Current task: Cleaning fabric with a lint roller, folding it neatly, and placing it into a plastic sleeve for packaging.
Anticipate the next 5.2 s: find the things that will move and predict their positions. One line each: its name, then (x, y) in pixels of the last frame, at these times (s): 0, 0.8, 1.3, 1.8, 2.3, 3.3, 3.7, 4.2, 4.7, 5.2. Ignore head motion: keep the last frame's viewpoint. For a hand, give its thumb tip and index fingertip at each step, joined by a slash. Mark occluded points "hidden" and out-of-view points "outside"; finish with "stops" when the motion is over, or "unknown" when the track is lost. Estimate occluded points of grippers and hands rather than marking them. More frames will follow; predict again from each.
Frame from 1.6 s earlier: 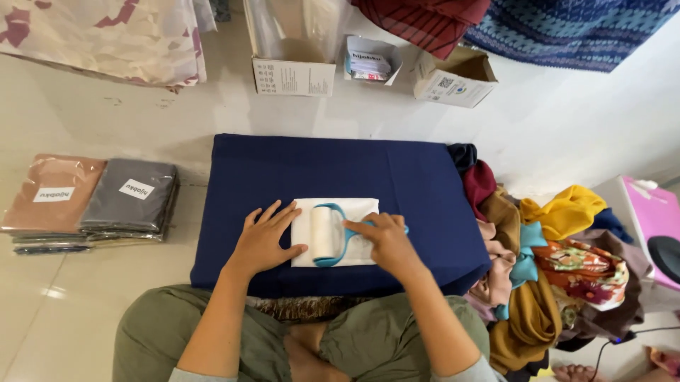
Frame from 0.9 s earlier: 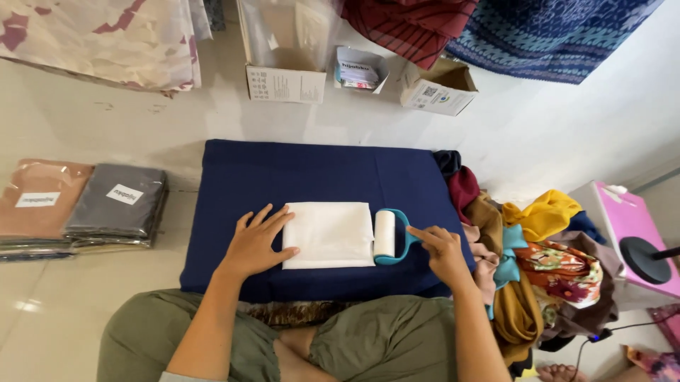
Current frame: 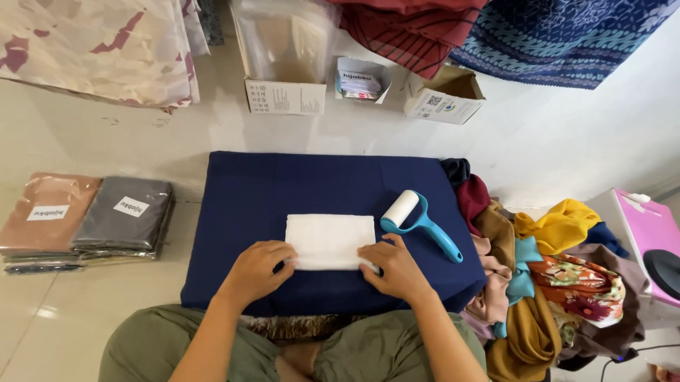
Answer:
teal lint roller: (418, 221) (415, 210) (465, 148) (447, 92) (476, 112) stops
folded white fabric: (330, 242) (332, 227) (325, 231) (322, 233) (310, 240) (363, 228) (366, 232) (373, 244) (382, 243) (387, 240)
clear plastic sleeve: hidden hidden hidden hidden hidden hidden hidden (304, 187) (317, 231) (294, 224)
left hand: (295, 263)/(294, 263) (292, 217)/(285, 218) (285, 220)/(283, 219) (281, 223)/(278, 221) (287, 227)/(287, 224) outside outside (300, 211)/(301, 206) (317, 280)/(308, 255) (329, 238)/(312, 223)
right hand: (361, 267)/(360, 257) (407, 226)/(419, 201) (475, 186)/(480, 175) (447, 102)/(484, 87) (313, 236)/(316, 206) (377, 230)/(368, 217) (380, 231)/(369, 218) (384, 236)/(371, 223) (391, 234)/(382, 220) (398, 231)/(387, 216)

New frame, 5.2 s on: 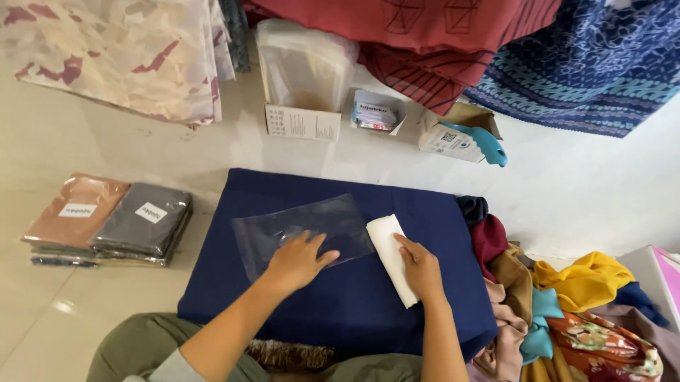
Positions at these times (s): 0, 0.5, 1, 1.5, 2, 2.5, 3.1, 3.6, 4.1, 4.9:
folded white fabric: (393, 260) (391, 259) (393, 259) (364, 276) (365, 280) (353, 284) (359, 274) (358, 262) stops
clear plastic sleeve: (303, 236) (295, 236) (271, 248) (271, 247) (278, 246) (279, 252) (313, 229) (313, 243) (323, 240) (315, 236)
left hand: (334, 252)/(320, 237) (274, 258)/(274, 244) (295, 256)/(297, 250) (304, 254)/(306, 253) (312, 247)/(316, 245) (324, 254)/(326, 253) (268, 238)/(267, 241) (317, 257)/(330, 255) (291, 240)/(298, 247) (358, 271)/(359, 244)
right hand: (404, 252)/(394, 236) (401, 251)/(393, 236) (403, 251)/(393, 235) (372, 265)/(356, 256) (370, 267)/(353, 260) (356, 272)/(346, 252) (367, 259)/(359, 242) (369, 262)/(367, 230) (353, 279)/(368, 237) (360, 313)/(346, 279)

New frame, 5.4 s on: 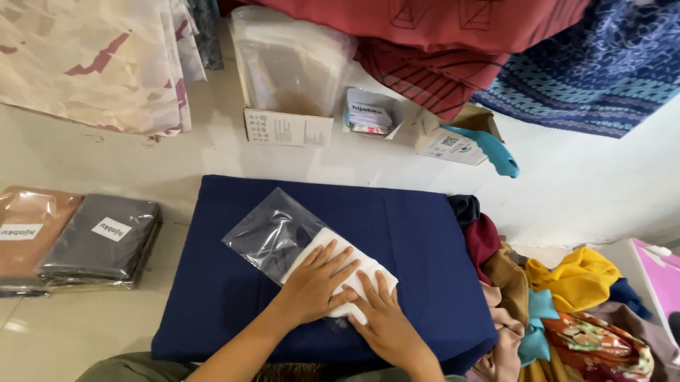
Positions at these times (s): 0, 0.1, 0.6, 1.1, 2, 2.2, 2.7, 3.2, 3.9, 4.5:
folded white fabric: (340, 275) (330, 270) (317, 272) (287, 246) (306, 268) (306, 273) (310, 273) (298, 273) (307, 267) (307, 267)
clear plastic sleeve: (297, 250) (299, 251) (297, 260) (294, 252) (321, 269) (319, 274) (322, 273) (312, 275) (324, 269) (324, 269)
left hand: (356, 294)/(355, 261) (355, 294)/(356, 262) (334, 274)/(335, 249) (334, 273)/(334, 249) (302, 268)/(285, 247) (299, 250)/(289, 224) (308, 266)/(300, 236) (268, 244)/(264, 217) (242, 286)/(261, 232) (312, 269)/(297, 237)
right hand: (350, 317)/(346, 289) (339, 312)/(339, 282) (348, 317)/(336, 297) (319, 294)/(317, 288) (392, 280)/(390, 278) (344, 268)/(345, 244) (313, 276)/(344, 249) (369, 258)/(376, 233) (413, 289)/(405, 278) (319, 270)/(341, 240)

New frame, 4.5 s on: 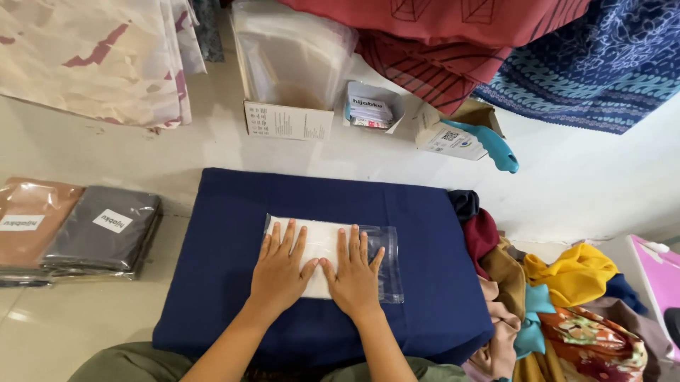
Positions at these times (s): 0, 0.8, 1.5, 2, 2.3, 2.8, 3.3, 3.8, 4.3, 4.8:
clear plastic sleeve: (331, 259) (331, 259) (331, 259) (331, 259) (331, 260) (330, 259) (323, 257) (320, 257) stops
white hijabku label card: (369, 105) (369, 105) (363, 103) (410, 231) (400, 246) (391, 247) (380, 252) (377, 249) (367, 253) (350, 257)
left hand: (315, 261)/(300, 229) (224, 225)/(228, 213) (221, 221)/(230, 211) (253, 233)/(257, 220) (276, 242)/(279, 232) (293, 261)/(298, 250) (334, 276)/(337, 258) (347, 283)/(347, 259) (350, 284)/(348, 255) (351, 286)/(349, 253)
right hand: (323, 262)/(344, 232) (368, 170)/(369, 152) (380, 112)/(380, 105) (414, 234)/(410, 231) (405, 254)/(415, 236) (398, 251)/(404, 237) (388, 255)/(382, 252) (382, 249)/(385, 245) (372, 257)/(372, 253) (364, 259)/(361, 248)

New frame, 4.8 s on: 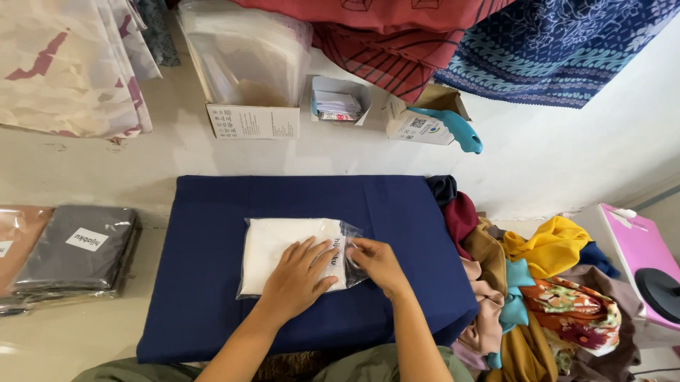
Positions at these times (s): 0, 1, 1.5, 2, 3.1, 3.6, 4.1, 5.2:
folded white fabric: (293, 255) (293, 259) (297, 257) (296, 257) (288, 251) (332, 214) (304, 253) (303, 243)
clear plastic sleeve: (304, 256) (303, 259) (304, 257) (302, 256) (306, 250) (342, 208) (309, 236) (303, 246)
white hijabku label card: (335, 251) (326, 262) (314, 260) (299, 261) (290, 255) (329, 226) (308, 268) hidden
left hand: (338, 279)/(334, 248) (318, 269)/(312, 236) (309, 279)/(296, 237) (309, 277)/(296, 238) (341, 228)/(337, 223) (327, 183)/(326, 173) (283, 199)/(275, 194) (266, 290)/(263, 289)
right hand: (350, 253)/(347, 242) (337, 264)/(336, 252) (337, 262)/(331, 247) (326, 269)/(315, 249) (384, 260)/(391, 245) (374, 229)/(392, 193) (355, 206)/(356, 199) (348, 286)/(346, 288)

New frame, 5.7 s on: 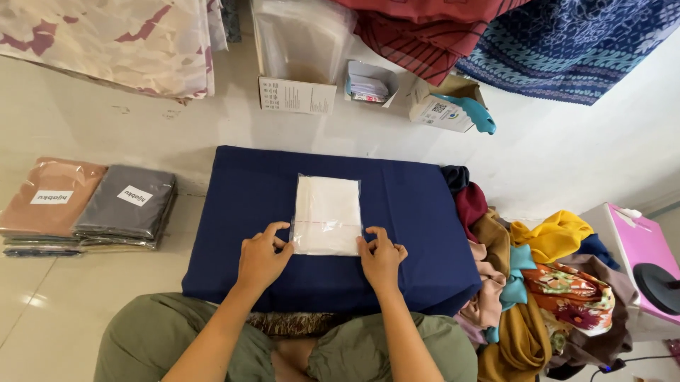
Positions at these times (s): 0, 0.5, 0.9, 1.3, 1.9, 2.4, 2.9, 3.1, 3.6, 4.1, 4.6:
left hand: (290, 246)/(287, 228) (307, 228)/(308, 208) (334, 204)/(322, 182) (331, 209)/(332, 183) (327, 212)/(333, 185) (326, 211)/(331, 188) (328, 213)/(330, 190) (333, 207)/(328, 193) (321, 192)/(323, 170) (331, 205)/(324, 188) (330, 205)/(324, 189)
right hand: (362, 241)/(366, 235) (359, 243)/(364, 236) (358, 236)/(368, 223) (326, 200)/(335, 186) (323, 201)/(335, 188) (323, 198)/(334, 190) (324, 198)/(332, 192) (337, 195)/(337, 190) (328, 205)/(334, 185) stops

